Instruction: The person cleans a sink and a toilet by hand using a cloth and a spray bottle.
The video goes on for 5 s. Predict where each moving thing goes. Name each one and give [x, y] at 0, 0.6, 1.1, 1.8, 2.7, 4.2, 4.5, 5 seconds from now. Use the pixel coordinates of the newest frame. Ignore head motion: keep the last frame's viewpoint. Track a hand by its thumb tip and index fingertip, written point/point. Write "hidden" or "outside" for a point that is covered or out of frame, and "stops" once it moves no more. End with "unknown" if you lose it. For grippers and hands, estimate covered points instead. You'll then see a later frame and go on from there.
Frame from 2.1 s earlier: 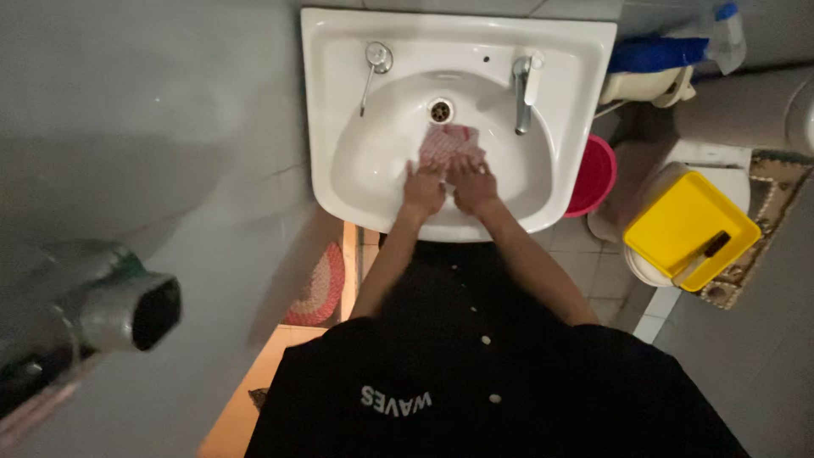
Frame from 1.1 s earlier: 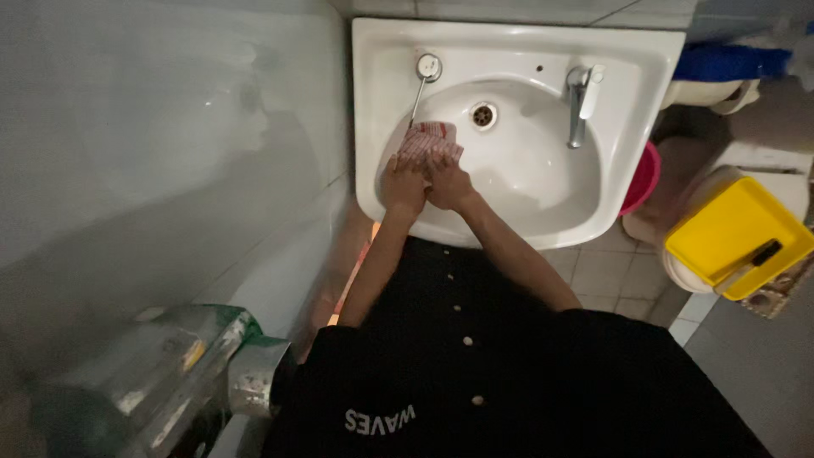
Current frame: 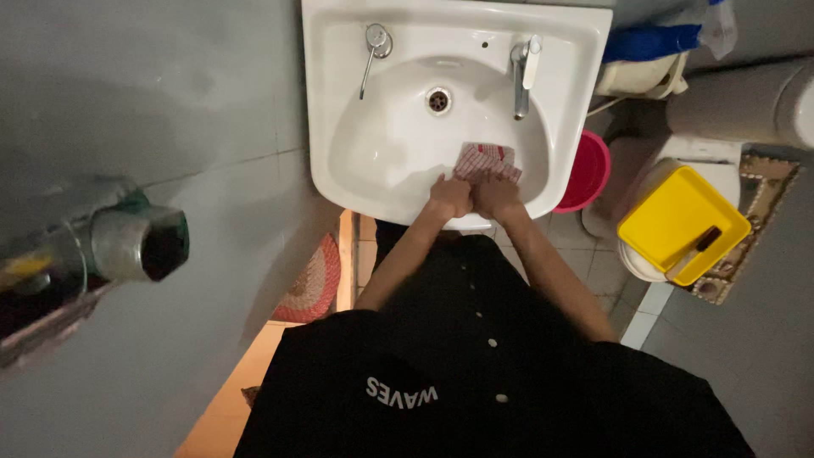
red and white checkered cloth: [487, 163] [490, 136] [496, 142] [516, 148] [565, 138] [556, 147] [564, 142] [547, 110]
left hand: [470, 203]/[463, 194] [477, 176]/[483, 151] [483, 185]/[478, 177] [498, 191]/[502, 172] [560, 145]/[573, 147] [531, 154]/[548, 164] [541, 156]/[553, 160] [533, 130]/[549, 124]
right hand: [471, 200]/[483, 178] [481, 174]/[492, 141] [487, 179]/[488, 152] [499, 196]/[506, 170] [563, 194]/[579, 156] [559, 205]/[568, 169] [564, 198]/[574, 163] [562, 165]/[569, 133]

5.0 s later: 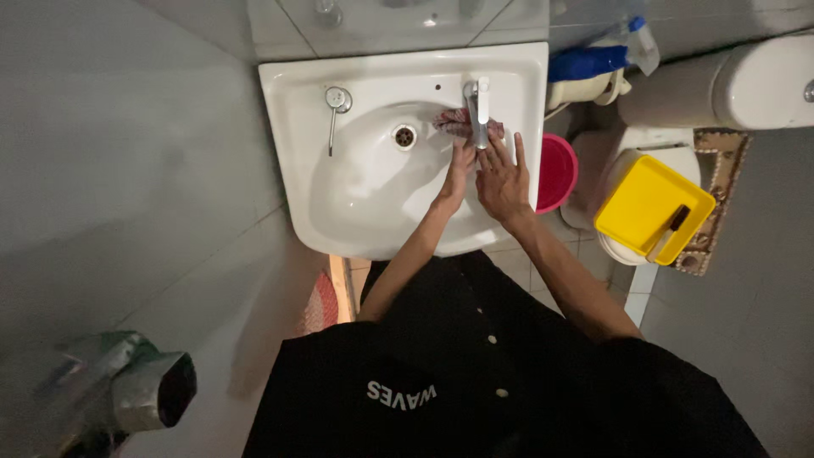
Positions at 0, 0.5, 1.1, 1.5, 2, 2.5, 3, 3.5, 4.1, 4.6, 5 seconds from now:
red and white checkered cloth: [463, 125] [483, 152] [481, 141] [476, 146] [483, 156] [467, 211] [397, 269] [325, 299] [314, 297] [310, 297] [291, 278]
left hand: [455, 145]/[474, 136] [473, 164]/[485, 163] [481, 167]/[481, 152] [472, 152]/[472, 136] [484, 172]/[488, 165] [463, 216]/[464, 199] [400, 266]/[405, 254] [336, 313]/[339, 301] [349, 312]/[341, 304] [349, 312]/[341, 302] [319, 300]/[311, 287]
right hand: [482, 174]/[483, 144] [488, 203]/[489, 167] [485, 195]/[486, 158] [480, 188]/[477, 153] [485, 205]/[484, 170] [466, 244]/[459, 221] [399, 297]/[402, 287] [348, 327]/[340, 304] [347, 328]/[340, 310] [346, 326]/[334, 293] [322, 308]/[311, 285]

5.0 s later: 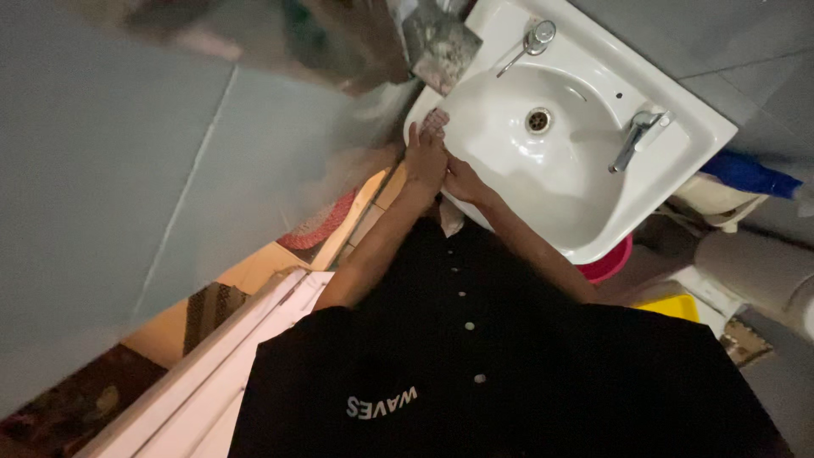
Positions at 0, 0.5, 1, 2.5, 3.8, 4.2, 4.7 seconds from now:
red and white checkered cloth: [435, 123] [425, 115] [435, 88] [482, 66] [521, 89] [523, 76] [538, 87]
left hand: [437, 161]/[438, 146] [425, 159]/[423, 128] [419, 134]/[428, 97] [458, 81]/[465, 69] [509, 94]/[507, 70] [499, 90]/[501, 63] [521, 95]/[526, 68]
right hand: [436, 168]/[438, 145] [437, 152]/[433, 133] [446, 85]/[421, 96] [520, 58]/[473, 57] [551, 112]/[531, 93] [550, 97]/[532, 80] [564, 112]/[553, 99]

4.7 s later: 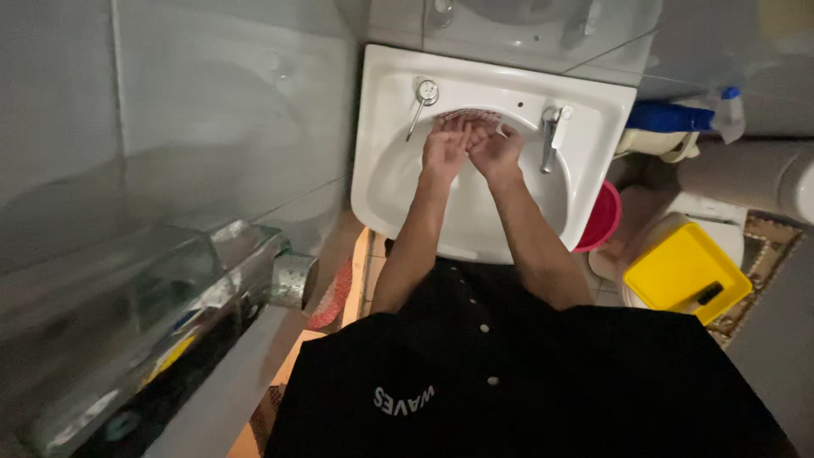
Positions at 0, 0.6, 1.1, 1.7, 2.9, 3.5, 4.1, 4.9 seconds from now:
red and white checkered cloth: [468, 120] [479, 126] [477, 123] [481, 129] [487, 129] [506, 147] [554, 176] [584, 170]
left hand: [457, 135]/[448, 110] [468, 140]/[459, 112] [459, 143]/[452, 117] [463, 145]/[459, 121] [473, 145]/[472, 119] [497, 165]/[496, 138] [533, 190]/[548, 165] [576, 194]/[585, 180]
right hand: [503, 126]/[487, 122] [516, 139]/[497, 128] [503, 134]/[493, 127] [501, 142]/[493, 132] [500, 141]/[497, 133] [519, 170]/[518, 158] [557, 195]/[559, 182] [624, 195]/[619, 179]

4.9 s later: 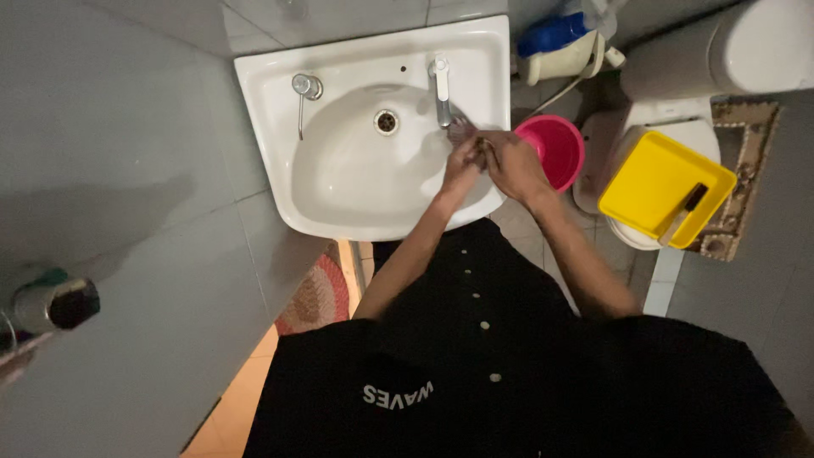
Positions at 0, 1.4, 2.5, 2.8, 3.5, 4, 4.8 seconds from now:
red and white checkered cloth: [463, 132] [471, 148] [484, 138] [473, 116] [472, 143] [484, 151] [497, 151]
left hand: [481, 156]/[486, 139] [483, 200]/[487, 165] [481, 174]/[475, 137] [482, 160]/[485, 117] [473, 190]/[477, 149] [475, 196]/[486, 162] [479, 198]/[504, 160]
right hand: [485, 151]/[478, 136] [492, 184]/[481, 156] [491, 176]/[500, 142] [490, 147]/[500, 110] [477, 184]/[487, 151] [483, 194]/[500, 162] [494, 190]/[517, 160]

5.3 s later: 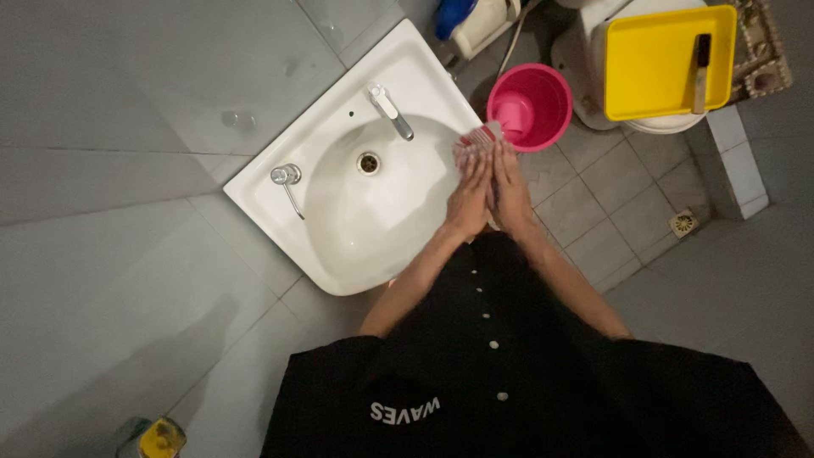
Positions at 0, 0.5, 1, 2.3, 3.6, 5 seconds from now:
red and white checkered cloth: [480, 145] [495, 144] [476, 176] [579, 170] [730, 24] outside
left hand: [487, 194]/[487, 153] [488, 188]/[504, 150] [477, 226]/[486, 190] [561, 174]/[564, 137] [699, 30]/outside outside
right hand: [490, 180]/[499, 144] [498, 177]/[518, 139] [487, 210]/[499, 175] [589, 196]/[602, 166] [744, 60]/[785, 15] outside

